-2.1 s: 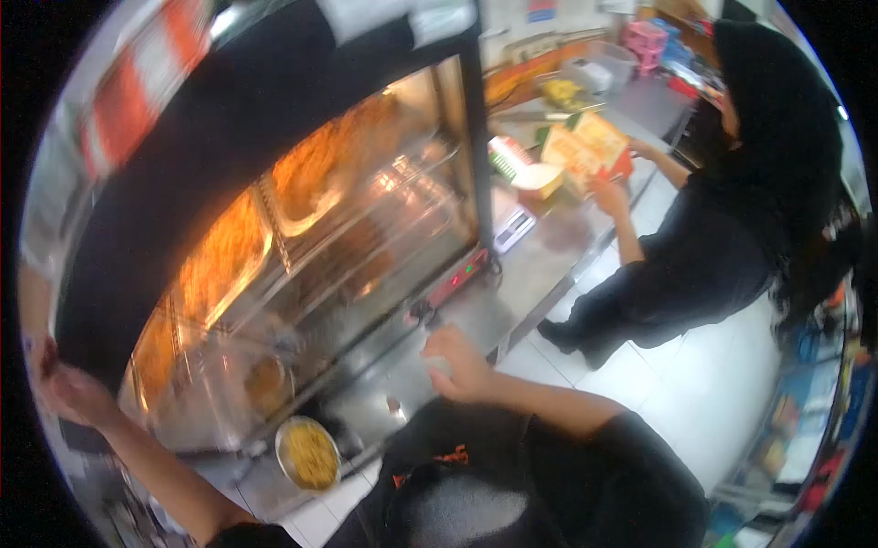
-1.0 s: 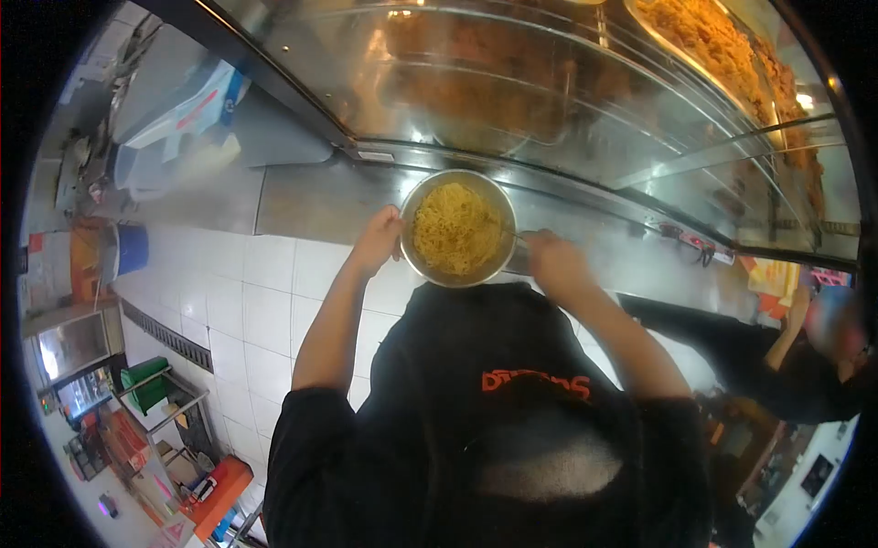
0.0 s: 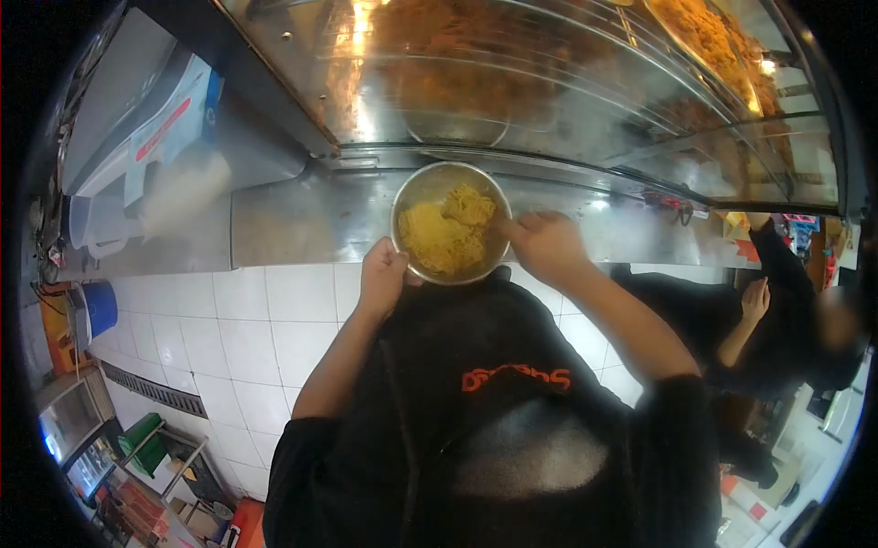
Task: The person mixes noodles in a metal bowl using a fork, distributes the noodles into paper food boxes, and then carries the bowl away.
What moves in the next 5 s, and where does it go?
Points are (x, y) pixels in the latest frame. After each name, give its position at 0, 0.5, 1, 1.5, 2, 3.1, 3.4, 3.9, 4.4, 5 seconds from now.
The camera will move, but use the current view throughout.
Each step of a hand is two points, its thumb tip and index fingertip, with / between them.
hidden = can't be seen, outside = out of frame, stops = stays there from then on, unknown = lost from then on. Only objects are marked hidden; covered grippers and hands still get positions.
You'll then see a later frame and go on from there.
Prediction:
metal bowl of noodles: (450, 223) (463, 235) (469, 233) (483, 234) (483, 237) (493, 238) (524, 255) (586, 395) (579, 474) (661, 442)
metal fork: (499, 226) (510, 232) (525, 246) (525, 243) (537, 253) (537, 251) (557, 290) (586, 439) (573, 517) (641, 467)
left hand: (404, 251)/(407, 253) (416, 256)/(419, 255) (421, 253)/(418, 256) (437, 257)/(438, 258) (432, 256)/(437, 252) (444, 254)/(442, 252) (466, 268)/(468, 265) (524, 377)/(530, 374) (551, 455)/(556, 452) (649, 425)/(651, 424)
right hand: (518, 241)/(514, 233) (532, 244)/(530, 237) (551, 251)/(548, 247) (539, 253)/(539, 253) (559, 261)/(559, 259) (554, 267)/(548, 261) (577, 307)/(578, 301) (612, 475)/(617, 465) outside (651, 485)/(651, 484)

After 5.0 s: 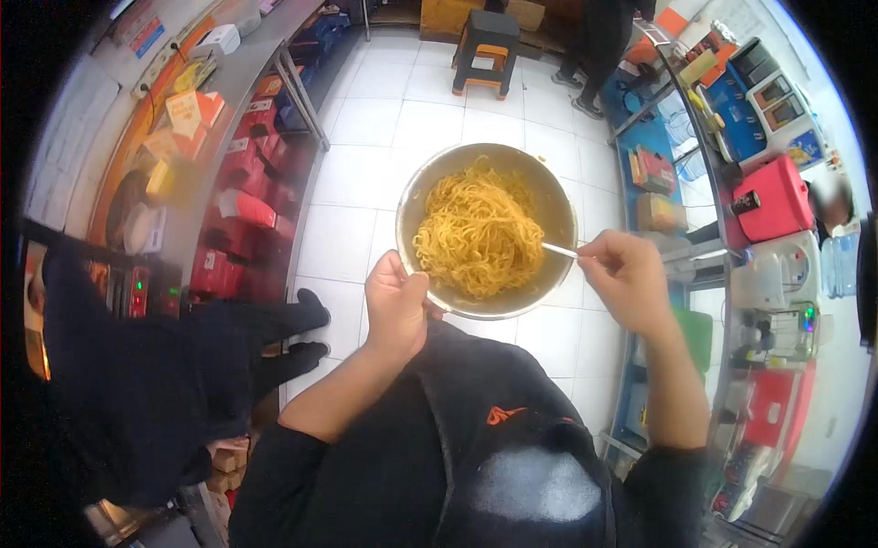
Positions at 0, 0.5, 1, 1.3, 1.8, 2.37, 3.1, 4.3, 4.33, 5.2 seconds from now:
metal bowl of noodles: (486, 230) (431, 84) (328, 54) (264, 59) (224, 91) (215, 102) (202, 129) (200, 54) (200, 54) (192, 56)
metal fork: (557, 249) (505, 48) (344, 18) outside (202, 131) (202, 131) (202, 131) outside outside outside
left hand: (426, 270)/(420, 269) (395, 114)/(389, 110) (316, 83)/(311, 84) (255, 86)/(250, 85) (236, 109)/(228, 112) (246, 102)/(237, 110) (235, 132)/(225, 137) (207, 66)/(203, 67) (207, 66)/(203, 66) (200, 69)/(198, 68)
right hand: (588, 262)/(588, 258) (520, 18)/(520, 18) outside outside (206, 39)/(204, 45) (212, 107)/(208, 106) (196, 142)/(197, 143) (192, 1)/(191, 7) (192, 6)/(191, 13) (181, 7)/(180, 9)

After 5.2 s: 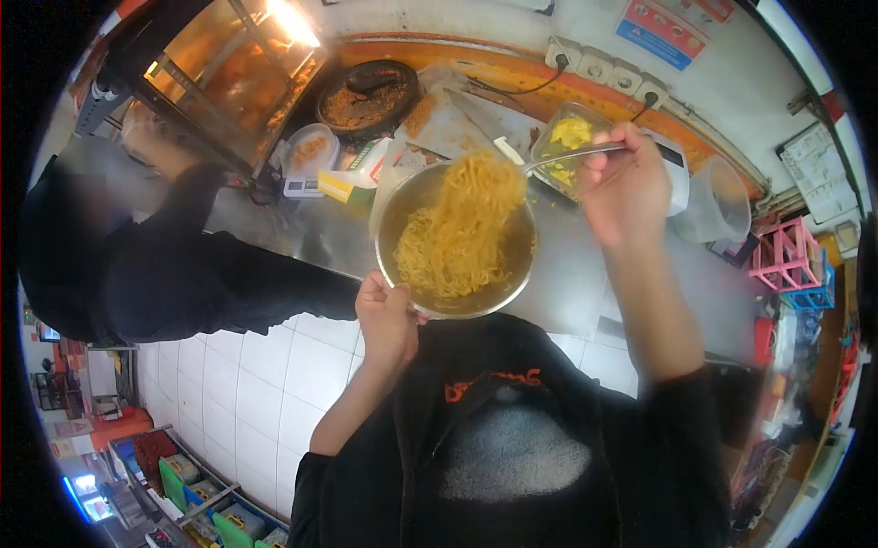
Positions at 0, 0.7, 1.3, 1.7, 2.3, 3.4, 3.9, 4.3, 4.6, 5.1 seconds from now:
metal bowl of noodles: (456, 240) (577, 255) (561, 267) stops
metal fork: (569, 155) (732, 207) (609, 260) (608, 271) (664, 245) (719, 198) (726, 155) (623, 110) (548, 209) (494, 276)
portion of yellow noodles: hidden hidden hidden hidden (603, 261) (674, 208) (694, 156) (598, 141) (471, 250) (479, 251)
left hand: (407, 282)/(397, 285) (541, 266)/(529, 267) (530, 278)/(522, 278) (521, 275)/(515, 275) (470, 244)/(456, 221) (454, 241)/(451, 215) (452, 239)/(452, 214) (441, 237)/(440, 214) (431, 236)/(433, 215) (414, 242)/(426, 237)
right hand: (630, 129)/(616, 134) (760, 204)/(754, 203) (620, 264)/(614, 265) (631, 273)/(623, 273) (686, 259)/(683, 257) (751, 221)/(749, 218) (771, 174)/(767, 171) (704, 138)/(697, 138) (492, 264)/(492, 255) (519, 321)/(500, 303)

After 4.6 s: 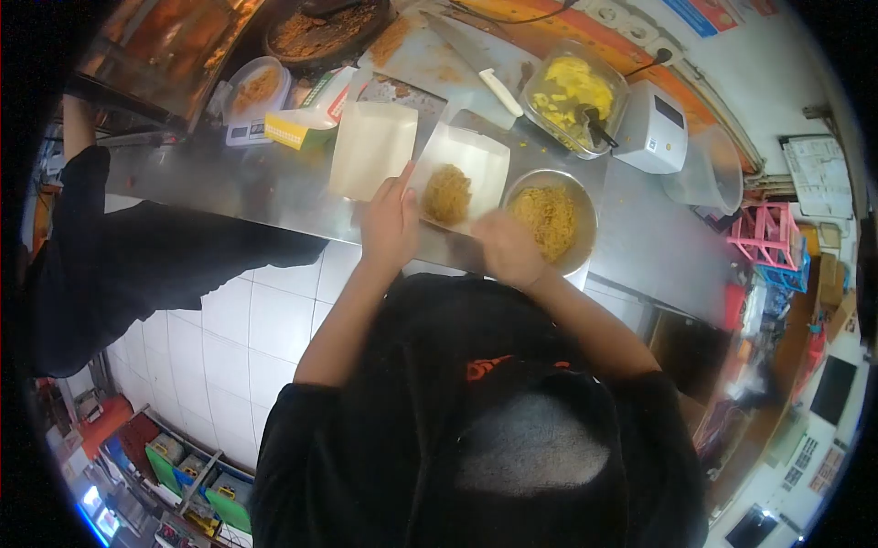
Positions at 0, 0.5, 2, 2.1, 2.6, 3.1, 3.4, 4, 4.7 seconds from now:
metal fork: (622, 178) (488, 244) (528, 193) (554, 198) (705, 179) (575, 216) (577, 222) (693, 200) hidden
left hand: (410, 193)/(412, 165) (387, 198)/(401, 190) (449, 217)/(431, 187) (448, 218)/(430, 188) (439, 214)/(426, 191) (433, 212)/(425, 194) (429, 211)/(423, 193) (427, 207)/(419, 191) (427, 211)/(416, 185)
right hand: (486, 228)/(487, 218) (513, 292)/(493, 274) (544, 221)/(545, 211) (587, 221)/(580, 212) (791, 265)/(784, 232) (600, 210)/(587, 210) (620, 221)/(609, 217) (712, 207)/(709, 202) unknown

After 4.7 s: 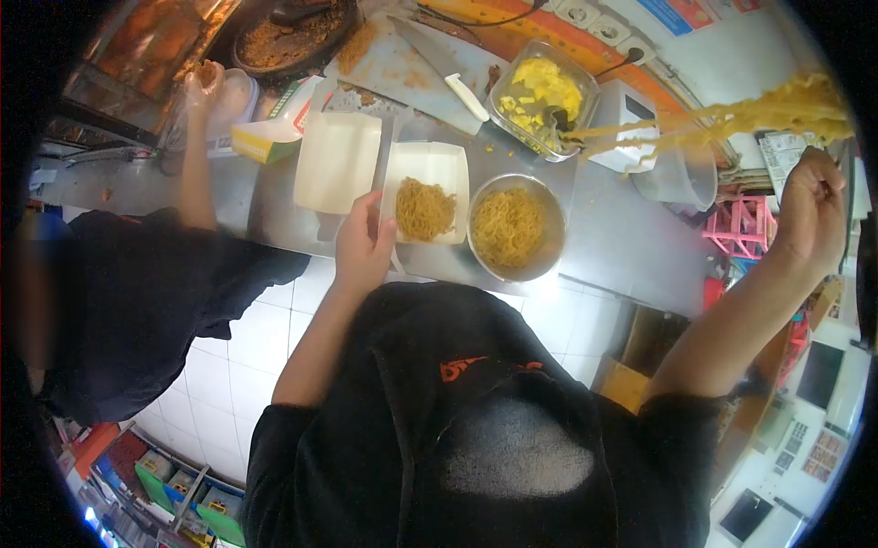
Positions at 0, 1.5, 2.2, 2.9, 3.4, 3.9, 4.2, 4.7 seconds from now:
metal fork: (837, 151) (461, 270) (448, 259) (467, 274) (469, 212) (538, 233) (544, 239) (570, 232)
orange and white paper food box: (427, 192) (437, 191) (432, 177) (433, 175) (435, 177) (435, 177) (432, 178) (419, 178)
left hand: (391, 222)/(379, 196) (403, 234)/(390, 227) (401, 215)/(400, 218) (400, 214)/(386, 213) (402, 220)/(395, 227) (400, 239)/(385, 249) (388, 223)/(372, 201) (364, 230)/(356, 225)
right hand: (835, 172)/(838, 163) (466, 318)/(463, 293) (454, 285)/(447, 283) (478, 300)/(470, 301) (504, 237)/(503, 230) (560, 239)/(564, 243) (569, 254)/(569, 256) (595, 244)/(593, 244)

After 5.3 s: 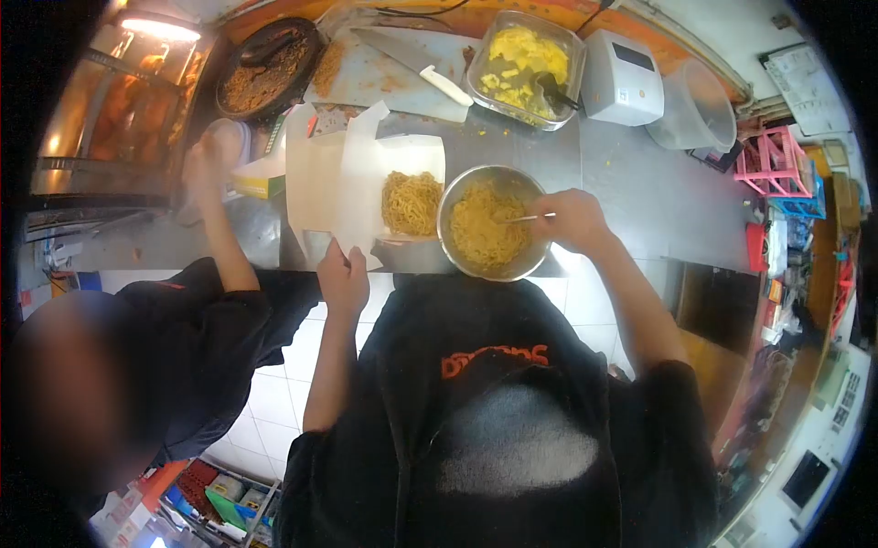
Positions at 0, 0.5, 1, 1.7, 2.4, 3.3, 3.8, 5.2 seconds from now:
metal fork: (521, 219) (561, 221) (635, 197) hidden hidden (420, 223) hidden (441, 286)
orange and white paper food box: (405, 186) (405, 187) (402, 188) (397, 191) (392, 194) (375, 205) (369, 207) (407, 210)
left hand: (354, 247)/(351, 238) (353, 250)/(350, 241) (354, 248)/(353, 236) (353, 250)/(353, 233) (347, 241)/(350, 241) (349, 251)/(348, 242) (342, 243)/(330, 221) (391, 267)/(367, 241)
right hand: (547, 222)/(549, 220) (582, 231)/(581, 231) (649, 213)/(647, 210) unknown

